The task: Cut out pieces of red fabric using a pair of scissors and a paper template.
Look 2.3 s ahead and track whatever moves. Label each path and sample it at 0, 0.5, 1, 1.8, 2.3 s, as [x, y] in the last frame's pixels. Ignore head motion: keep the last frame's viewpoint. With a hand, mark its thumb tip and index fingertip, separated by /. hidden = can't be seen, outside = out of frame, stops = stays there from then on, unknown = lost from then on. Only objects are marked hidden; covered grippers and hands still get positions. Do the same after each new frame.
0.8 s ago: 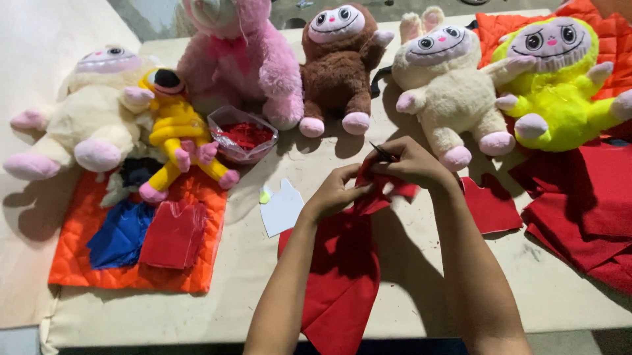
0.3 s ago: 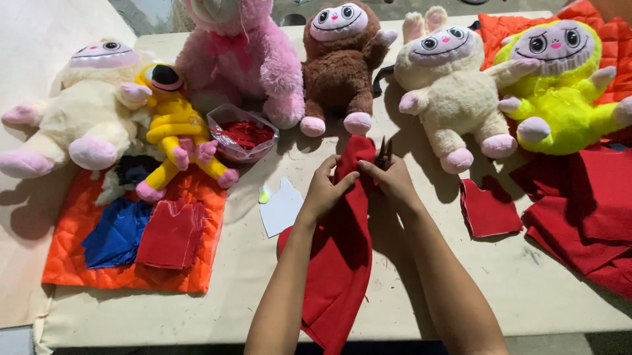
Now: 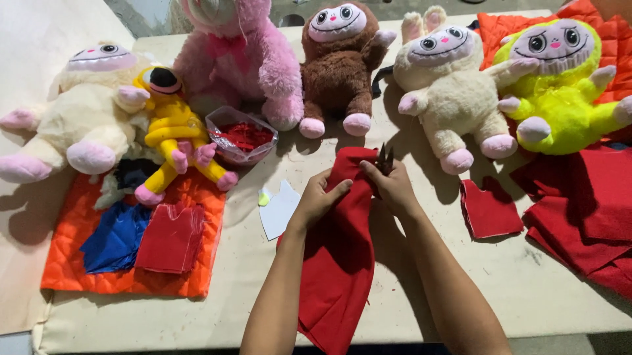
long red fabric piece: [338, 248] [325, 229] [339, 211] [362, 223] [362, 235]
small black scissors: [384, 162] [364, 178] [360, 180] [430, 182] [414, 189]
left hand: [359, 181]/[356, 178] [323, 162]/[329, 152] [335, 164]/[343, 159] [317, 209]/[317, 203] [337, 163]/[313, 158]
right hand: [358, 155]/[368, 170] [350, 191]/[359, 195] [340, 195]/[351, 194] [417, 188]/[426, 193] [410, 214]/[415, 215]

